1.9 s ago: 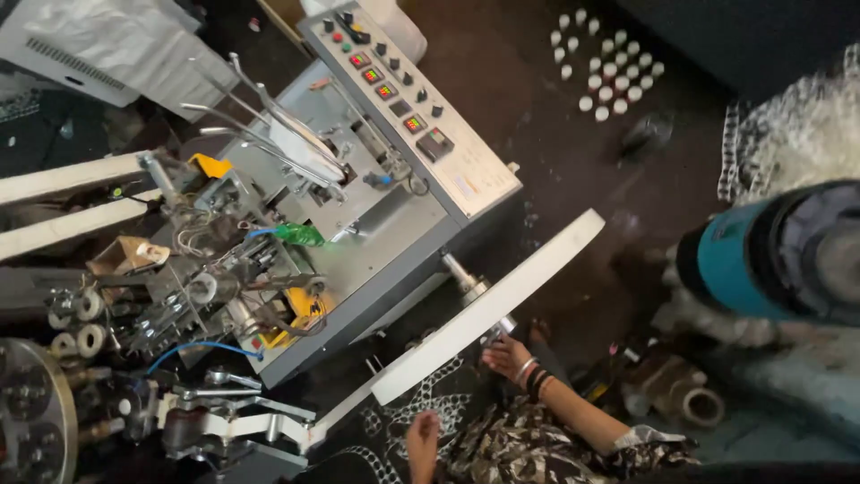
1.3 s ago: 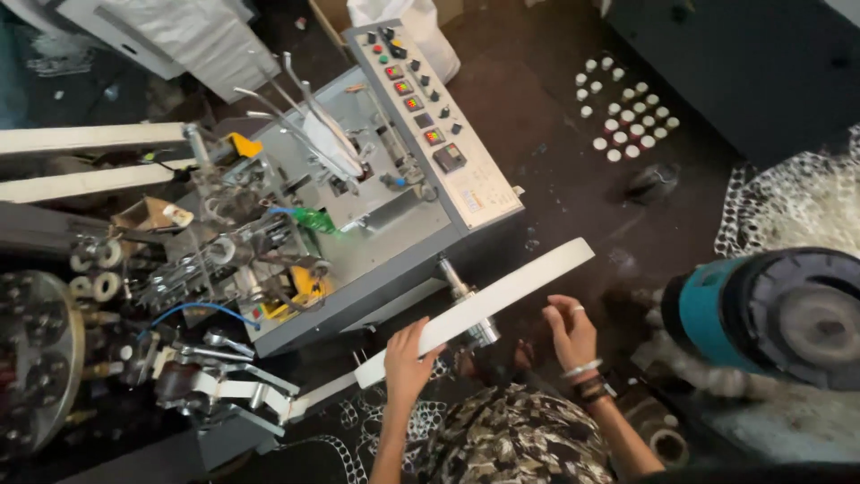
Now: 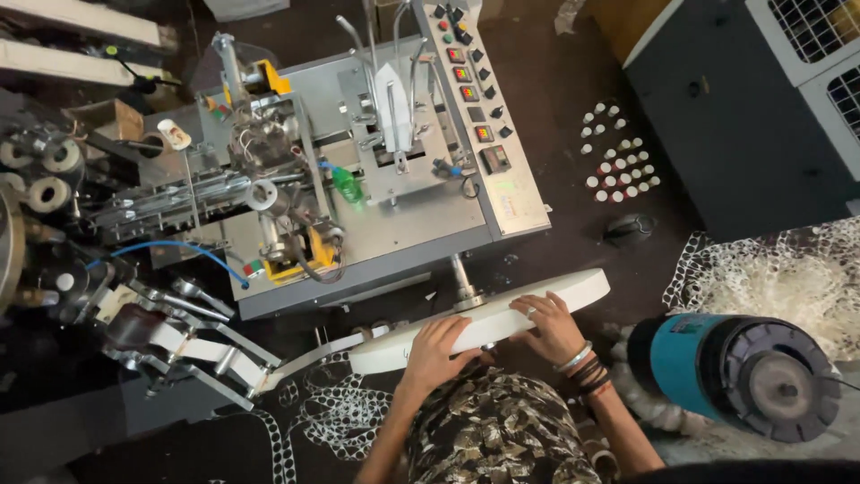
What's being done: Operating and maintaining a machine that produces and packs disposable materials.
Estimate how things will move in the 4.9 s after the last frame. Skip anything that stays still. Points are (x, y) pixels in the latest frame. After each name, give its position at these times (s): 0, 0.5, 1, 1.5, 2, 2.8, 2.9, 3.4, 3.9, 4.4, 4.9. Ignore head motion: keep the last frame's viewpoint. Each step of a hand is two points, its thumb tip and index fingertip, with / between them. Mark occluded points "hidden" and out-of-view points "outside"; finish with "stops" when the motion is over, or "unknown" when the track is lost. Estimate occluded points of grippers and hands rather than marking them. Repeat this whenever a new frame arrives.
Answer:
left hand: (480, 354)/(467, 319) (502, 345)/(500, 307) (503, 343)/(496, 315) (487, 350)/(474, 323) stops
right hand: (511, 338)/(513, 304) (523, 332)/(515, 305) (520, 335)/(522, 306) (518, 337)/(533, 308) (526, 323)/(540, 302) (532, 314)/(538, 301) (533, 315)/(538, 304) (533, 313)/(538, 305) (537, 305)/(540, 304) (539, 303)/(542, 307) (537, 317)/(545, 312)

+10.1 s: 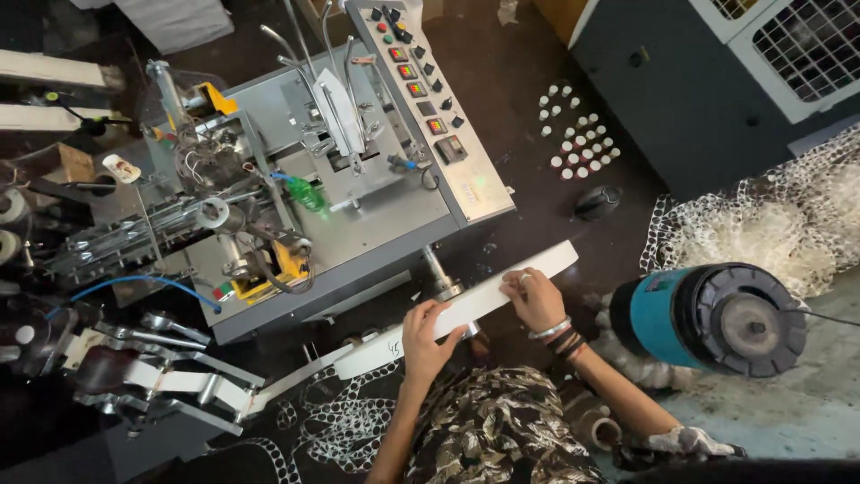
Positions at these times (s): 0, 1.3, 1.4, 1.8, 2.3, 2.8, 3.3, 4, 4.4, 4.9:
right hand: (503, 288)/(508, 280) (500, 298)/(497, 284) (502, 296)/(499, 286) (512, 290)/(508, 286) (514, 290)/(510, 276) (512, 299)/(516, 286) (503, 300)/(506, 299) (444, 373)/(447, 364) (481, 370)/(476, 363) (498, 323)/(505, 298)

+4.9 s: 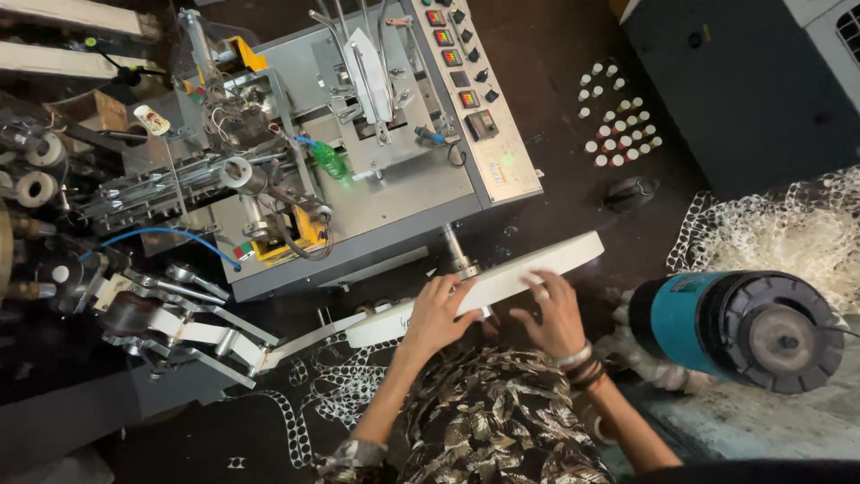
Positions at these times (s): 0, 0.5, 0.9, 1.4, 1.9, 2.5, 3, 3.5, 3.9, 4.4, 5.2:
loose white paper strip: hidden hidden hidden hidden hidden hidden hidden hidden (490, 314) (407, 349) (395, 393)
left hand: (478, 315)/(472, 280) (482, 312)/(476, 282) (481, 311)/(472, 283) (502, 305)/(491, 273) (505, 304)/(495, 273) (503, 307)/(495, 276) (501, 304)/(489, 283) (502, 305)/(487, 283) (493, 311)/(488, 299) (419, 350)/(390, 315) (386, 384)/(384, 369)
right hand: (514, 310)/(523, 285) (516, 297)/(514, 266) (512, 297)/(511, 263) (515, 277)/(512, 267) (514, 275)/(511, 268) (513, 274)/(512, 273) (519, 282)/(510, 274) (509, 284)/(503, 281) (499, 328)/(492, 326) (510, 298)/(506, 264) (488, 314)/(474, 286)

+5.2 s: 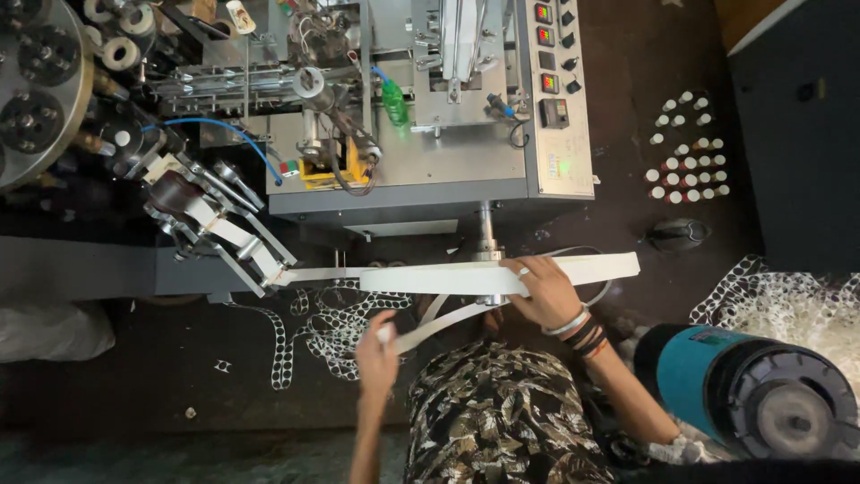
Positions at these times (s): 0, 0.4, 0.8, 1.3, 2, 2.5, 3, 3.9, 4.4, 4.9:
loose white paper strip: (394, 339) (459, 343) (400, 367) (422, 348) (447, 305) (439, 293) (418, 296) (483, 294) (448, 285) (425, 293)
left hand: (388, 328)/(390, 314) (455, 350)/(449, 321) (385, 381)/(382, 355) (440, 353)/(419, 331) (437, 304)/(443, 281) (400, 282)/(443, 266) (441, 310)/(448, 291) (502, 322)/(470, 263) unknown
right hand: (508, 291)/(504, 260) (474, 354)/(465, 319) (519, 293)/(521, 254) (510, 297)/(506, 267) (467, 333)/(460, 292) (466, 322)/(488, 274) (457, 323)/(454, 299) (508, 306)/(498, 270) (474, 311)/(480, 272) (526, 281)/(524, 251)

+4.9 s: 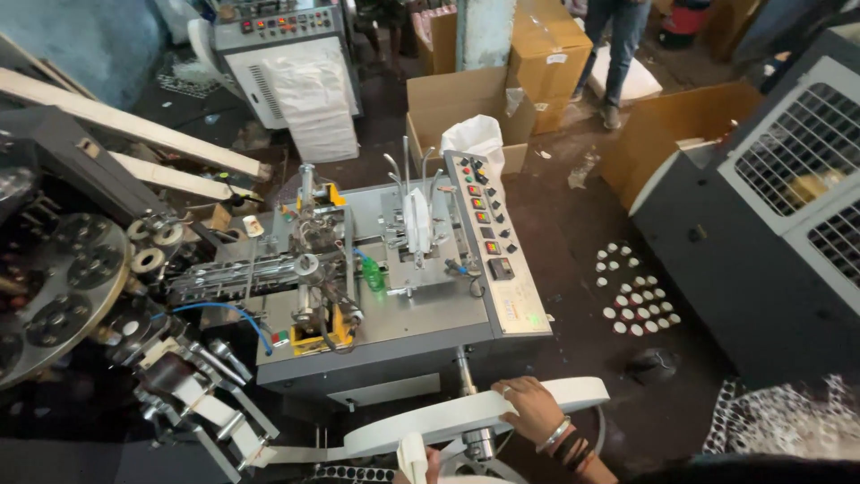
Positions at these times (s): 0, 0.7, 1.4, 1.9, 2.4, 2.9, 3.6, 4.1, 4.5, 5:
loose white paper strip: (413, 457) (419, 447) (424, 464) (427, 476) (397, 440) (402, 449) outside (425, 458) (404, 459) (401, 471)
left hand: (438, 449)/(428, 447) (462, 450)/(458, 426) unknown
right hand: (503, 420)/(495, 390) (436, 471)/(435, 433) (504, 426)/(496, 394) (471, 472)/(462, 435) (429, 447)/(433, 425) (431, 445)/(422, 424) (503, 425)/(494, 392) (475, 458)/(465, 422) (424, 476)/(422, 442) (419, 470)/(412, 450)

